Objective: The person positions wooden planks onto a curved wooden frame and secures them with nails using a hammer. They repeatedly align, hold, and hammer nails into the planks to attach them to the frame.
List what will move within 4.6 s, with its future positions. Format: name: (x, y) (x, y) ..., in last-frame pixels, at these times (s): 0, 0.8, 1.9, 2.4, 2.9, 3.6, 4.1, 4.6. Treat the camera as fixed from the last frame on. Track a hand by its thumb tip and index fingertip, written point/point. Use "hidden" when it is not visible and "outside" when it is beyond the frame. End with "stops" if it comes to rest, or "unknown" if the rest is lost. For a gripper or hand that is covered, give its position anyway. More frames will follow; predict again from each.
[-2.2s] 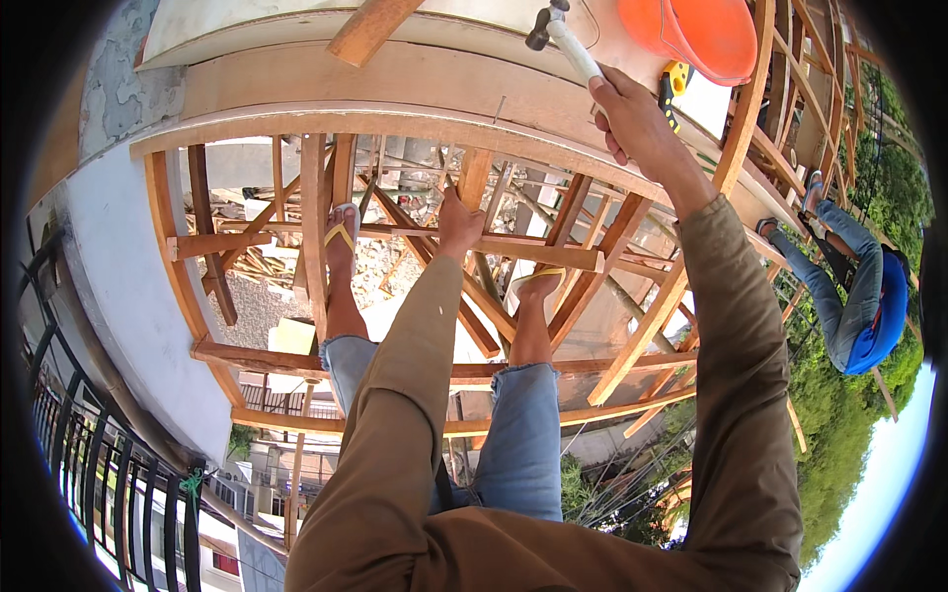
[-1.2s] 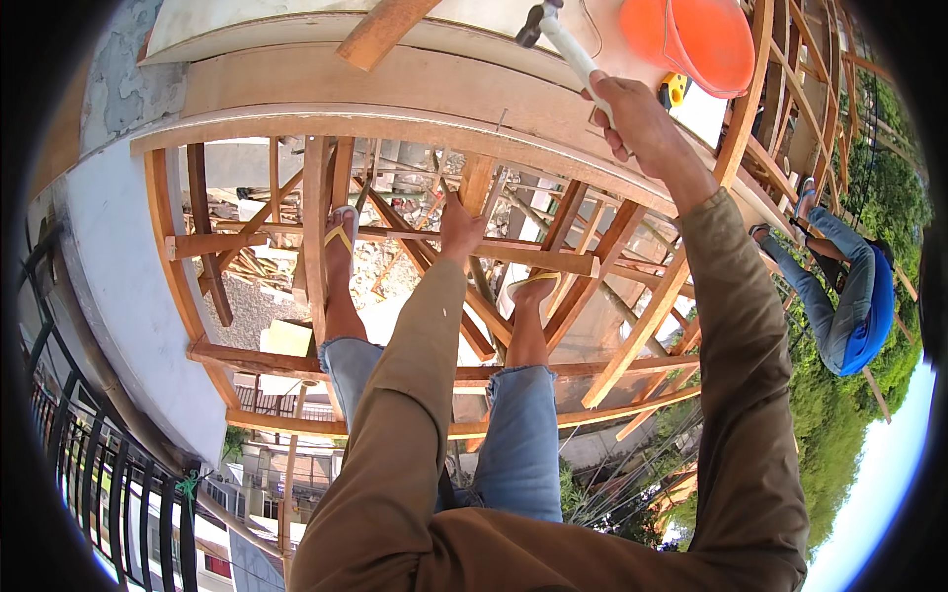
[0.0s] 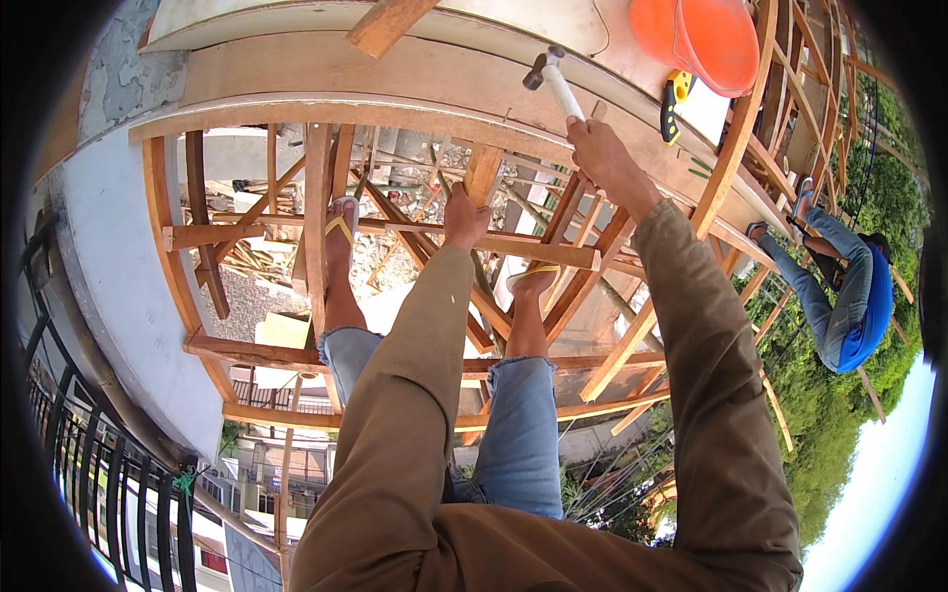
hammer with white handle: (561, 92) (603, 26) (545, 124) (553, 81) (555, 95) (571, 155) hidden hidden
short wooden plank: (472, 210) (467, 210) (467, 211) (463, 207) (468, 209) (448, 252) (454, 251) (444, 260)
left hand: (485, 209)/(466, 193) (480, 207)/(462, 193) (481, 209)/(464, 188) (471, 208)/(457, 188) (473, 208)/(458, 189) (473, 229)/(432, 205) (462, 272)/(437, 253) (450, 224)/(418, 207)
right hand: (569, 123)/(574, 153) (626, 50)/(613, 72) (574, 120)/(575, 143) (576, 104)/(570, 132) (566, 110)/(562, 136) (572, 200)/(579, 204) (584, 104)/(598, 99) (590, 134)/(600, 125)

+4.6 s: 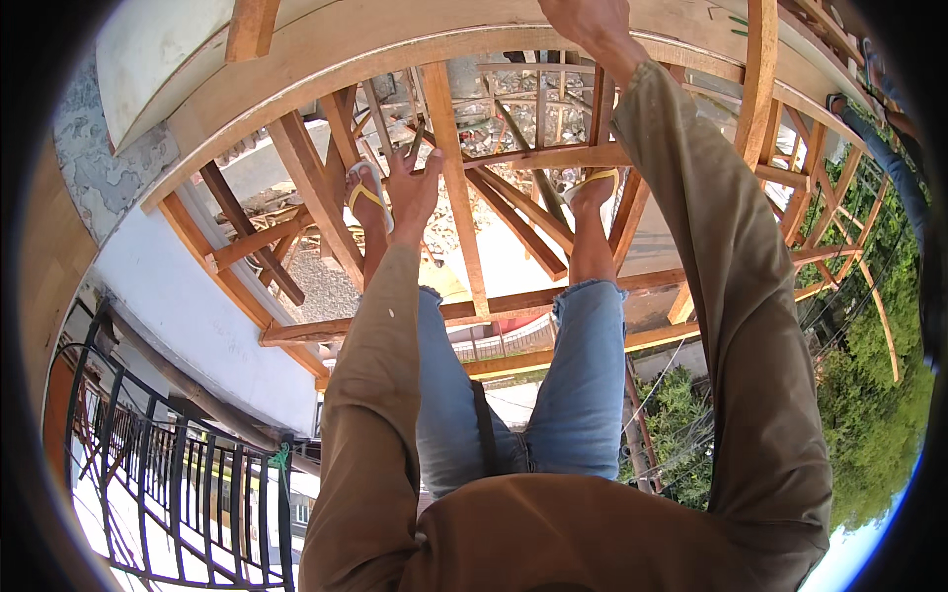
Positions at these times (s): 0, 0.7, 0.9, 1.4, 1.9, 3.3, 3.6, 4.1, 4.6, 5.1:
hammer with white handle: hidden (671, 229) (672, 210) (678, 150) (649, 149) hidden hidden hidden hidden hidden
left hand: (443, 155)/(410, 148) (477, 58)/(449, 2) (476, 63)/(441, 25) (450, 58)/(420, 18) (465, 59)/(429, 29) (473, 63)/(449, 31) (476, 60)/(450, 25) (475, 61)/(432, 25) (478, 51)/(436, 10) (468, 44)/(429, 15)
right hand: outside (646, 232)/(645, 240) (654, 215)/(660, 221) (660, 154)/(669, 157) (641, 140)/(658, 135) (651, 144)/(658, 147) (652, 135)/(658, 139) (651, 135)/(665, 135) (652, 128)/(677, 128) (647, 129)/(662, 134)

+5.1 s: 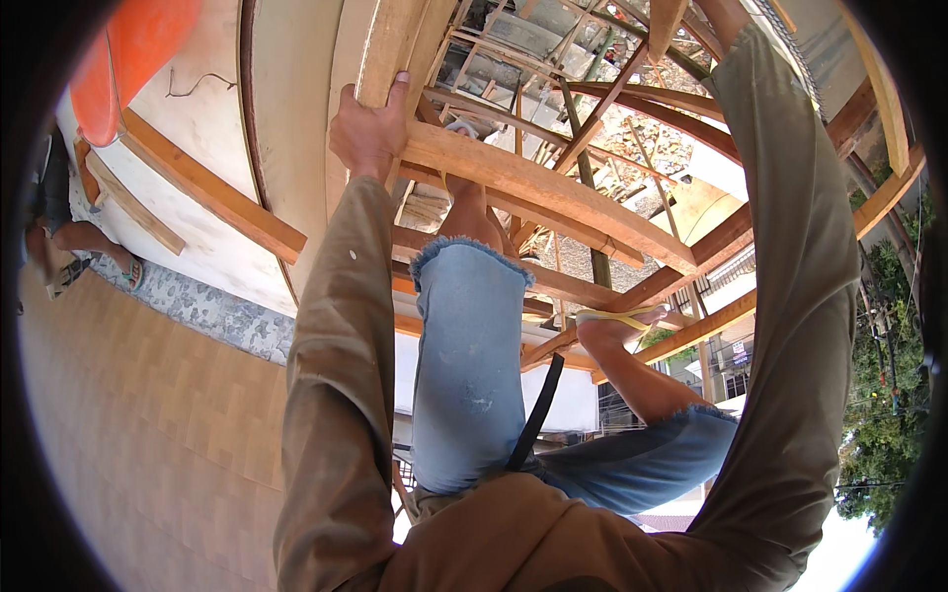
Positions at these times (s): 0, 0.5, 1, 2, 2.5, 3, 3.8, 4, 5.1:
hammer with white handle: hidden hidden outside (749, 251) (735, 281) (741, 304) (695, 315) (667, 298) (665, 280)
left hand: (405, 78)/(361, 93) (403, 76)/(370, 88) (409, 77)/(366, 90) (325, 45)/(245, 57) (182, 100)/(166, 86) (191, 52)/(207, 45) (98, 100)/(102, 100) unknown
right hand: outside outside outside (730, 268)/(740, 260) (716, 295)/(729, 283) (721, 310)/(730, 305) (674, 324)/(685, 318) (653, 314)/(672, 303) (661, 300)/(663, 293)

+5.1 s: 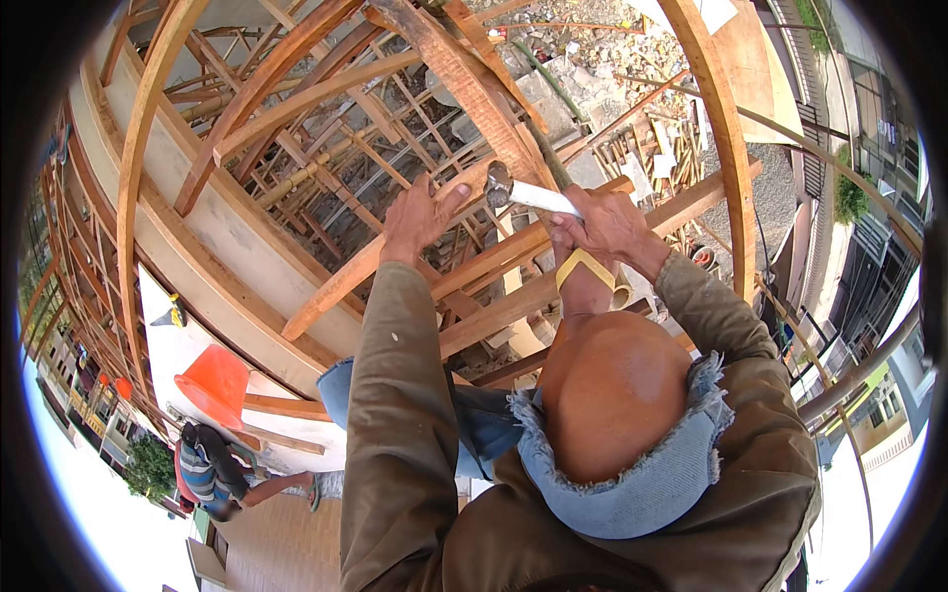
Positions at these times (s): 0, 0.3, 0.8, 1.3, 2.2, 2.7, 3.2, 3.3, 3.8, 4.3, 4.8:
hammer with white handle: (536, 198) (531, 211) (528, 212) (667, 123) (630, 144) (635, 157) (632, 137) (629, 138) (649, 124) (677, 116) (643, 130)
short wooden plank: (385, 247) (384, 250) (382, 252) (394, 237) (518, 166) stops
left hand: (467, 188)/(429, 198) (464, 189)/(429, 203) (460, 185)/(425, 206) (462, 189)/(429, 199) (434, 141)/(435, 144) (538, 127)/(528, 120) (539, 136)/(530, 134) (539, 137)/(530, 136) stops
right hand: (555, 219)/(571, 204) (550, 230)/(565, 214) (548, 226)/(568, 210) (652, 139)/(638, 146) (627, 163)/(613, 172) (629, 179)/(618, 190) (637, 166)/(625, 153) (641, 165)/(633, 145) (663, 153)/(658, 130) (677, 140)/(678, 117) (642, 160)/(643, 134)

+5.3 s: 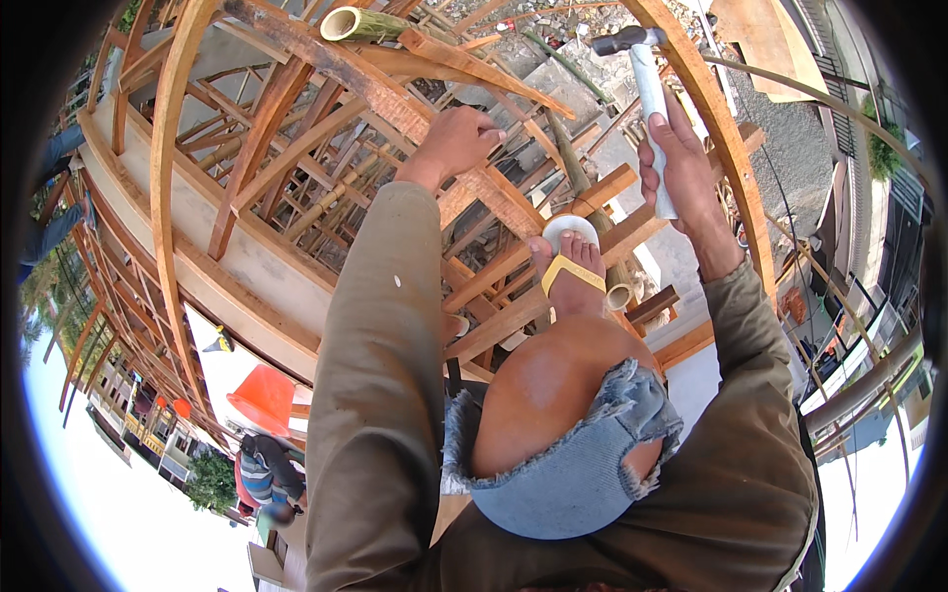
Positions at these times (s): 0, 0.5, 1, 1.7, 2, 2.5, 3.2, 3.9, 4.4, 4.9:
hammer with white handle: (649, 86) (607, 135) (583, 151) (618, 121) (753, 63) (601, 126) (646, 81) (768, 68) (603, 124) (607, 132)
left hand: (500, 134)/(496, 138) (439, 118)/(435, 112) (441, 121)/(437, 117) (437, 108)/(435, 104) (438, 118)/(435, 114) (441, 114)/(437, 110) (438, 119)/(435, 113) (442, 118)/(439, 114) stops
right hand: (655, 115)/(652, 90) (601, 168)/(605, 138) (591, 175)/(592, 189) (610, 151)/(602, 158) (748, 75)/(723, 71) (615, 156)/(607, 171) (659, 118)/(648, 132) (725, 84)/(709, 88) (618, 160)/(613, 168) (601, 161)/(595, 171)

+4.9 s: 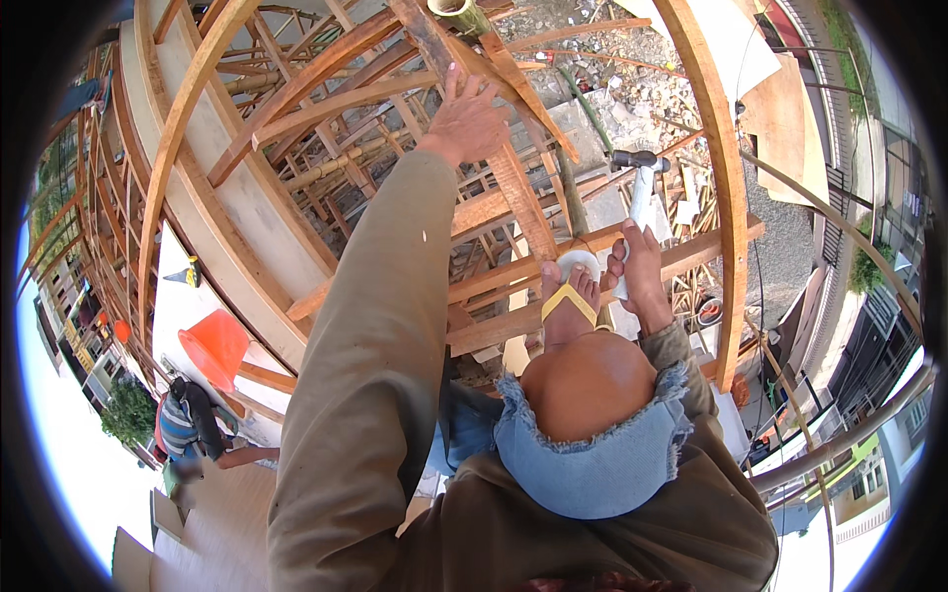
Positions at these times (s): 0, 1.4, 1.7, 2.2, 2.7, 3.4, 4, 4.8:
hammer with white handle: (641, 197) (625, 232) (631, 253) (627, 200) (820, 224) (829, 208) (795, 194) (779, 219)
left hand: (505, 132)/(500, 126) (503, 133)/(498, 128) (502, 133)/(498, 126) (502, 134)/(497, 127) (501, 133)/(499, 126) (498, 133)/(497, 126) (498, 134)/(496, 128) (500, 116)/(448, 103)
right hand: (628, 220)/(619, 226) (615, 267)/(613, 262) (614, 269)/(617, 262) (618, 218)/(611, 227) (809, 210)/(803, 202) (811, 209)/(790, 188) (775, 203)/(753, 191) (773, 214)/(755, 201)

